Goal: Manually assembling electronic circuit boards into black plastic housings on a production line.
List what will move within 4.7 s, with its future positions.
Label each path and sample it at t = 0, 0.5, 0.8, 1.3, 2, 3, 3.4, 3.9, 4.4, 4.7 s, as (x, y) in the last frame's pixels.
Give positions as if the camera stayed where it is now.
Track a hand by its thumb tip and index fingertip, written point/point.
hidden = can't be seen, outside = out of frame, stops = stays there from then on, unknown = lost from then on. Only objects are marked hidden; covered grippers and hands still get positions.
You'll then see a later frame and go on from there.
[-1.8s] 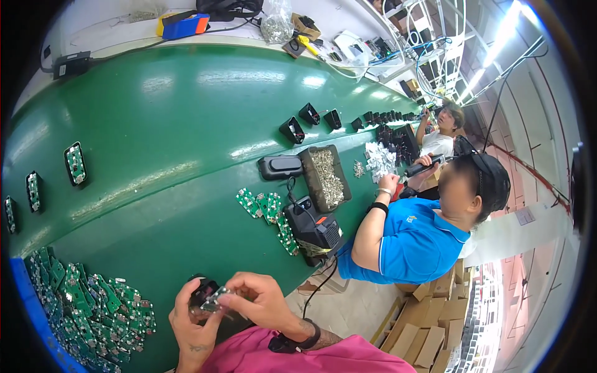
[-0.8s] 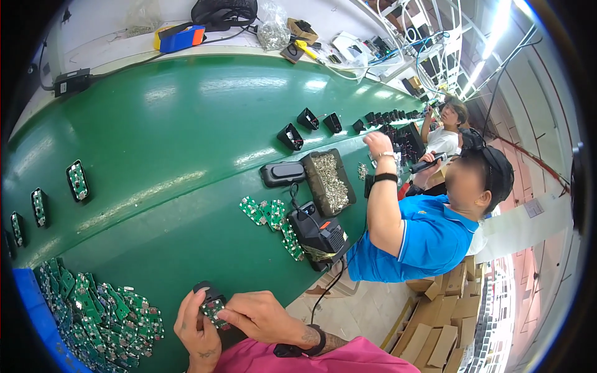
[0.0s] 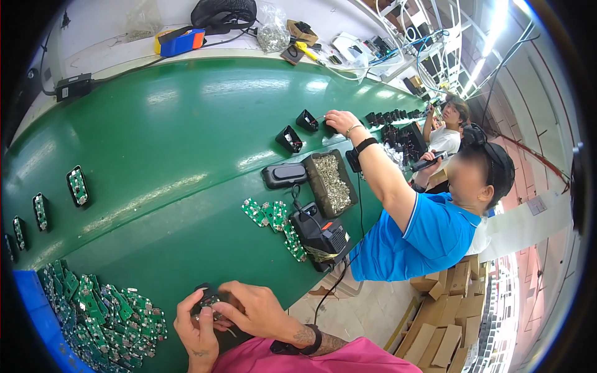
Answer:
right hand: (220, 302)/(221, 290) (218, 308)/(206, 284) (217, 313)/(207, 282) (219, 312)/(209, 281) (221, 309)/(211, 279) (222, 309)/(211, 278) (222, 313)/(211, 280) (223, 310)/(214, 278) (222, 314)/(213, 286) (221, 315)/(213, 286)

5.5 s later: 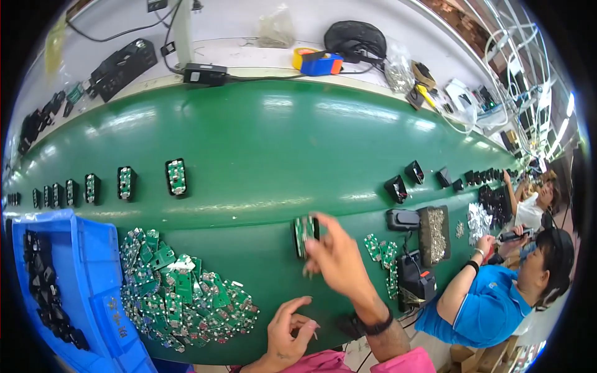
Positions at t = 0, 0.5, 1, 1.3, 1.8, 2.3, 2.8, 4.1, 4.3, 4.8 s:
black plastic housing: (306, 237) (272, 172) (258, 171) stops
green circuit board: (305, 236) (271, 171) (258, 170) stops
black plastic housing: (396, 189) (396, 189) (393, 184) (325, 234) (300, 319) (286, 313) (286, 319) (343, 317) (328, 309) (319, 316)
green circuit board: (372, 247) (372, 247) (372, 247) (372, 247) (372, 247) (354, 258) (322, 342) (352, 314) (344, 315) (325, 315)
left hand: (309, 322)/(301, 301) (308, 326)/(307, 308) (306, 323)/(303, 304) (308, 325)/(278, 295) (309, 326)/(302, 305) (297, 319)/(292, 313) (284, 314)/(283, 315) (341, 323)/(341, 316) (345, 323)/(334, 296) (344, 337)/(325, 301)
right hand: (310, 245)/(314, 220) (276, 180)/(291, 162) (394, 195)/(408, 187) (330, 253)/(346, 240) (314, 325)/(326, 326) (329, 274)/(351, 251) (328, 357)/(328, 348) (355, 323)/(355, 320) (352, 314)/(350, 311) (346, 321)/(344, 313)

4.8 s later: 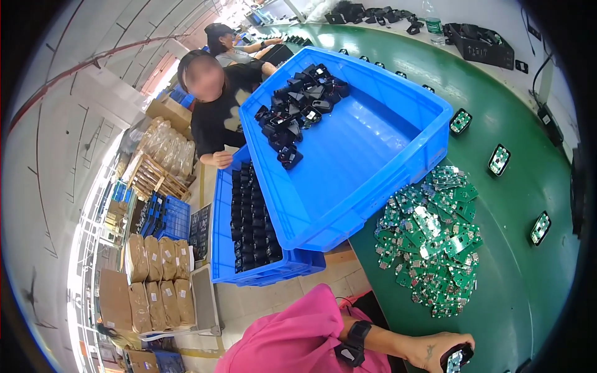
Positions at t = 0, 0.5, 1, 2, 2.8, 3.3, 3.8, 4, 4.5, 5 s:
black plastic housing: (456, 357) (461, 346) (458, 348) (452, 338) (456, 340) (458, 341) (458, 341) (460, 347) (466, 333) (490, 310)
green circuit board: (454, 362) (443, 356) (459, 349) (444, 343) (443, 349) (439, 352) (444, 351) (450, 354) (461, 337) (483, 319)
left hand: outside/(472, 354) (446, 361)/(475, 335) (451, 361)/(474, 344) (442, 350)/(466, 333) (440, 351)/(468, 333) (438, 351)/(470, 343) (442, 353)/(471, 339) (447, 357)/(473, 336) (456, 341)/(479, 318) (483, 325)/(498, 298)
right hand: outside (452, 368)/(459, 364) (463, 357)/(469, 350) (452, 352)/(451, 347) (447, 359)/(448, 361) (444, 363)/(446, 361) (449, 360)/(447, 363) (453, 364)/(453, 364) (466, 351)/(466, 347) (491, 330)/(490, 330)

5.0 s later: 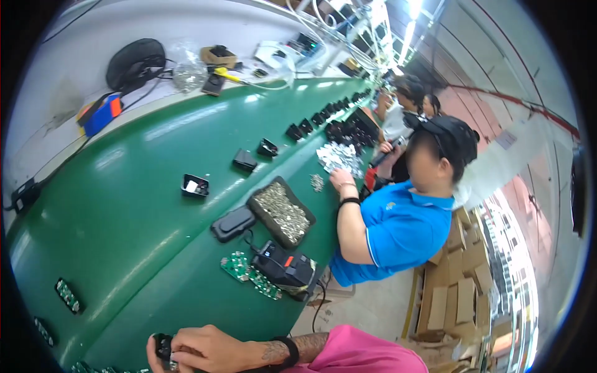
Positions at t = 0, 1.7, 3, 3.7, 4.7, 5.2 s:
green circuit board: (173, 363) (179, 355) (183, 354) (173, 351) (189, 362) (174, 357)
left hand: (180, 355)/(152, 337) (180, 353)/(158, 336) (180, 352)/(160, 334) (183, 358)/(139, 338) (195, 364)/(156, 345) (187, 363)/(148, 347)
right hand: (179, 355)/(180, 349) (188, 345)/(184, 345) (190, 346)/(191, 345) (171, 345)/(173, 336) (182, 363)/(198, 355) (185, 362)/(194, 355)

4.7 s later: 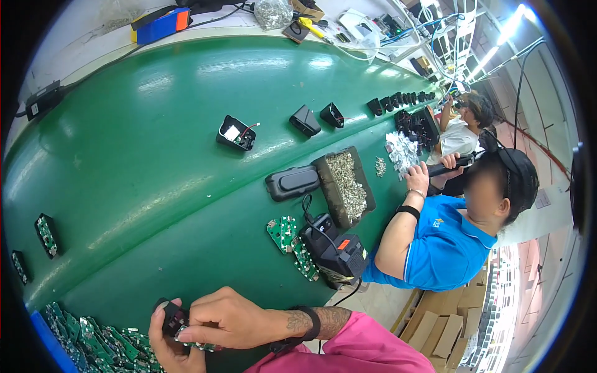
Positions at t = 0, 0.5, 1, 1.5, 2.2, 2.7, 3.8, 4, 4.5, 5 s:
black plastic housing: (174, 321) (164, 319) (169, 328) (167, 322) (172, 320) (169, 324) (164, 332) (169, 327) stops
green circuit board: (194, 339) (177, 329) (183, 345) (175, 334) (170, 323) (168, 327) (161, 335) stops
left hand: (196, 336)/(154, 305) (188, 333)/(145, 307) (189, 335)/(160, 314) (168, 327)/(144, 302) (187, 324)/(165, 293) (177, 319)/(163, 294) (157, 317)/(150, 293) (163, 317)/(161, 294) (150, 332)/(133, 306) (153, 333)/(145, 304)
right hand: (186, 339)/(206, 332) (189, 339)/(202, 330) (194, 344)/(203, 336) (181, 327)/(191, 325) (189, 307)/(210, 310) (186, 311)/(165, 284) (195, 353)/(160, 302) (193, 346)/(162, 299) (181, 340)/(154, 294) (181, 338)/(156, 306)

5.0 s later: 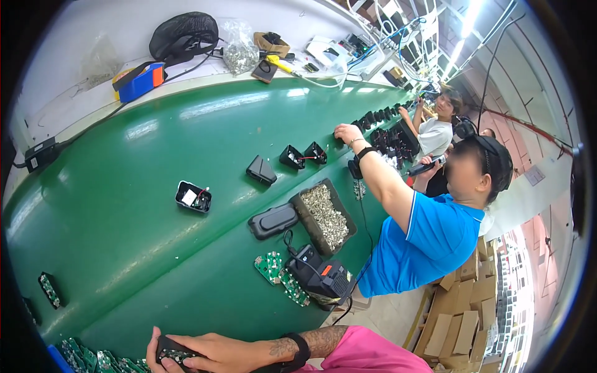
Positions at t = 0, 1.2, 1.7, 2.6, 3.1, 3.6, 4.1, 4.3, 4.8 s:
black plastic housing: (174, 352) (181, 353) (180, 352) (95, 249) (90, 252) stops
green circuit board: (173, 357) (179, 358) (177, 355) (96, 247) (88, 253) stops
black plastic housing: (193, 197) (193, 197) (193, 197) (193, 197) (177, 201) (190, 355) (214, 359) stops
left hand: (164, 358)/(155, 336) (175, 356)/(165, 338) (175, 354)/(154, 335) (189, 360)/(182, 348) (195, 359)/(185, 346) (210, 353)/(182, 338) (229, 361)/(225, 357) (231, 358)/(228, 354) (222, 358)/(220, 355)
right hand: (190, 364)/(166, 337) (187, 354)/(176, 336) (186, 353)/(175, 336) (105, 241)/(124, 244) (184, 216)/(193, 190) (198, 361)/(199, 340) (233, 369)/(233, 363) (247, 327)/(250, 312) (246, 281)/(248, 269)

